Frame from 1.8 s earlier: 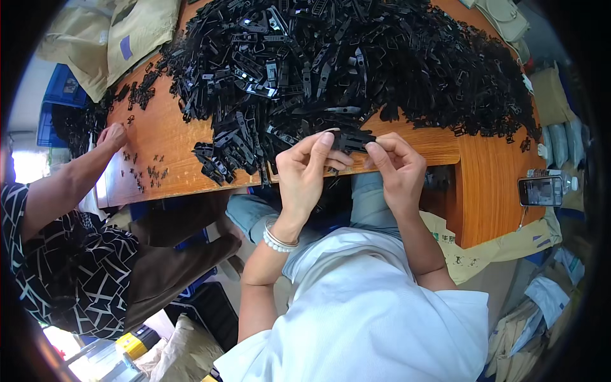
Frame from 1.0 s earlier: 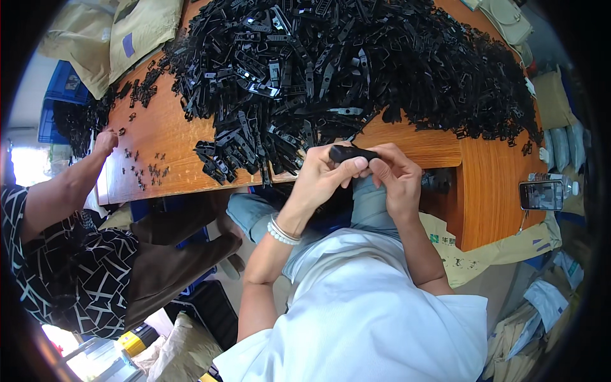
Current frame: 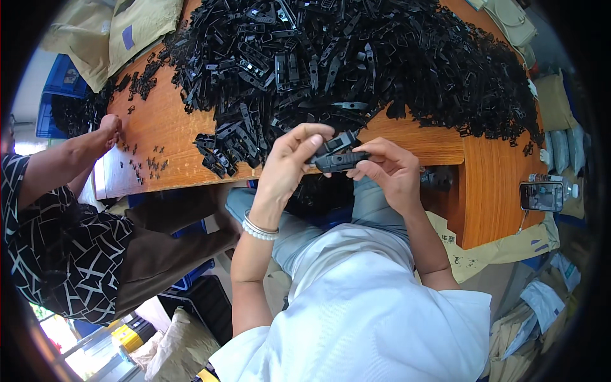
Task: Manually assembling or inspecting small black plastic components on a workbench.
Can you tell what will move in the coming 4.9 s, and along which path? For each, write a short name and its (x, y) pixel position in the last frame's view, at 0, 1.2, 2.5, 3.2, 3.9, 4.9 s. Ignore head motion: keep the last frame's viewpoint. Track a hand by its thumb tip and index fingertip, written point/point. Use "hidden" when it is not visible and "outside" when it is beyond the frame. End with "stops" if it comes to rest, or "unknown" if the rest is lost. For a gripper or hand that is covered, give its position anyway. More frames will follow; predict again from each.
black plastic clip assembly: hidden hidden (310, 143) (378, 172) (430, 174) (403, 162)
left hand: (318, 132)/(331, 132) (221, 130)/(223, 128) (305, 153)/(305, 124) (374, 182)/(377, 162) (432, 183)/(434, 170) (403, 173)/(397, 151)
right hand: (362, 163)/(356, 149) (355, 195)/(345, 189) (439, 133)/(438, 129) (485, 128)/(487, 117) (443, 148)/(444, 135) (425, 159)/(427, 154)

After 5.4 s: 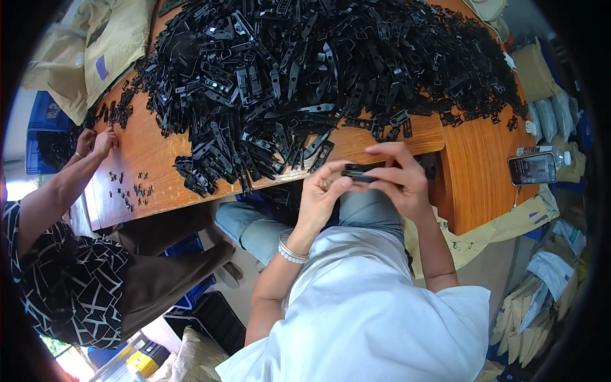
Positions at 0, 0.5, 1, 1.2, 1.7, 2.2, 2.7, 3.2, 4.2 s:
black plastic clip assembly: (359, 173) (366, 163) (335, 174) (329, 178) (334, 160) (314, 169) (311, 182) (302, 210) hidden
black plastic lever piece: hidden hidden (242, 87) (242, 87) (232, 82) (293, 155) (299, 175) hidden hidden
left hand: (349, 178)/(348, 163) (335, 172)/(333, 167) (346, 181)/(342, 179) (343, 180)/(338, 184) (239, 85)/(227, 88) (293, 150)/(295, 146) (315, 193)/(307, 167) (243, 167)/(245, 160) (236, 148)/(229, 125)
right hand: (372, 182)/(371, 167) (385, 161)/(378, 161) (353, 186)/(357, 181) (346, 184)/(346, 171) (350, 163)/(344, 153) (331, 174)/(328, 159) (323, 181)/(319, 161) (318, 202)/(306, 191) (401, 132)/(399, 126)

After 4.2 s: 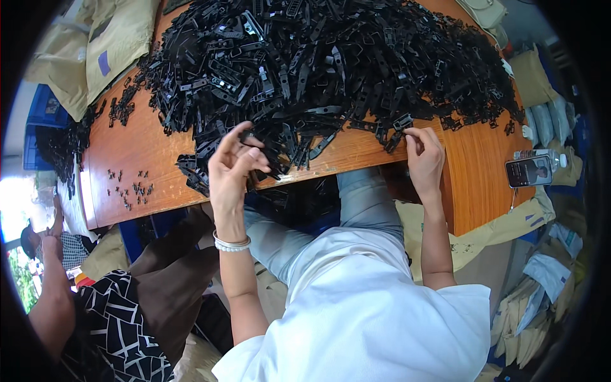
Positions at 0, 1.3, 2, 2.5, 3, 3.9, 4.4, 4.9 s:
black plastic clip assembly: (254, 153) (337, 171) (357, 176) (370, 148) (370, 136) (347, 162) (331, 167) (346, 155)
left hand: (254, 148)/(246, 124) (339, 181)/(334, 158) (341, 175)/(342, 157) (295, 80)/(280, 86) (274, 107)/(277, 103) (322, 162)/(329, 151) (343, 173)/(341, 170) (281, 78)/(264, 77)
right hand: (412, 135)/(410, 130) (393, 146)/(393, 141) (360, 187)/(362, 172) (381, 158)/(378, 151) (381, 145)/(377, 139) (370, 158)/(363, 158) (352, 174)/(357, 168) (363, 157)/(357, 146)

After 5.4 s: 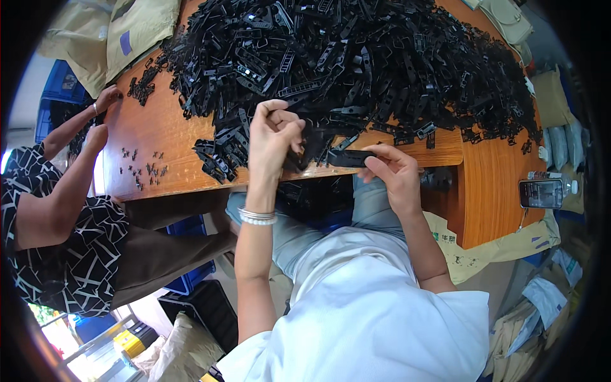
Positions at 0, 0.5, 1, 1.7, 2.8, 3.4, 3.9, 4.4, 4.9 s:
black plastic clip assembly: (351, 159) (340, 138) (376, 150) (365, 164) (344, 183) hidden hidden hidden hidden
black plastic lever piece: hidden hidden (340, 141) (285, 140) (337, 179) hidden hidden hidden hidden
left hand: (300, 120)/(287, 105) (311, 148)/(312, 143) (341, 151)/(337, 147) (302, 145)/(291, 120) (346, 200)/(341, 166) (187, 130)/(189, 127) (196, 97)/(192, 96) (189, 122)/(187, 126) (200, 122)/(194, 117)
right hand: (365, 160)/(361, 149) (351, 140)/(345, 132) (393, 148)/(382, 141) (381, 159)/(371, 154) (361, 183)/(357, 165) (356, 200)/(352, 195) (362, 200)/(357, 194) (361, 200)/(356, 194) (382, 175)/(379, 175)

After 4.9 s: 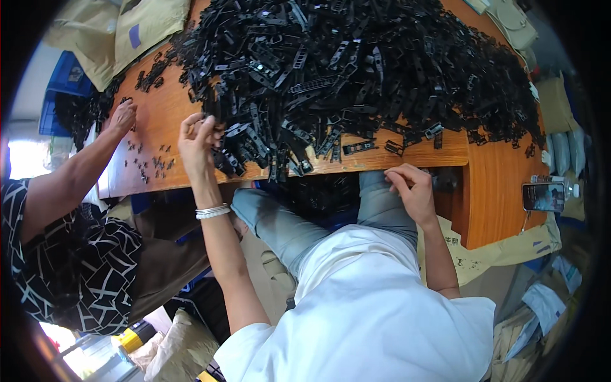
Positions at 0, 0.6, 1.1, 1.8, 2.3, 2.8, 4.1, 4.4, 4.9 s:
black plastic clip assembly: hidden hidden hidden (258, 143) (359, 179) (398, 161) (374, 158) (364, 154) (356, 153)
black plastic lever piece: hidden hidden hidden hidden hidden hidden hidden (315, 71) (344, 139)
left hand: (208, 118)/(202, 113) (203, 125)/(201, 128) (195, 120)/(193, 124) (270, 146)/(260, 128) (363, 189)/(362, 169) (358, 155)/(354, 151) (320, 83)/(316, 82) (313, 78)/(307, 67) (325, 162)/(338, 128)
right hand: (389, 174)/(386, 173) (394, 181)/(383, 185) (439, 191)/(430, 188) (404, 155)/(407, 150) (373, 188)/(372, 182) (408, 166)/(404, 164) (393, 157)/(386, 148) (381, 156)/(375, 148) (375, 160)/(373, 143)

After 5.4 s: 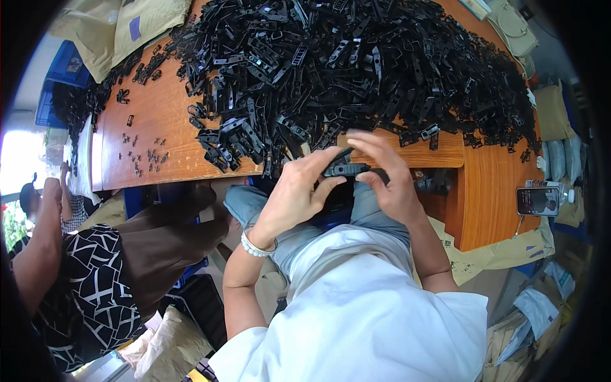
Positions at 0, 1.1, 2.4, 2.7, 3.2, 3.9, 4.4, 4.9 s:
black plastic clip assembly: (346, 170) (334, 199) hidden hidden hidden hidden hidden hidden
black plastic clip assembly: hidden hidden (249, 118) (329, 148) (367, 164) (405, 166) (402, 157) (388, 163)
left hand: (339, 181)/(340, 148) (278, 156)/(279, 147) (247, 119)/(241, 100) (326, 158)/(327, 135) (360, 174)/(361, 147) (379, 141)/(382, 136) (388, 109)/(378, 107) (355, 163)/(380, 149)
right hand: (360, 168)/(357, 145) (350, 191)/(337, 182) (434, 149)/(435, 144) (431, 146)/(439, 145) (390, 178)/(390, 169) (410, 170)/(408, 167) (411, 162)/(409, 160) (405, 162)/(399, 159)

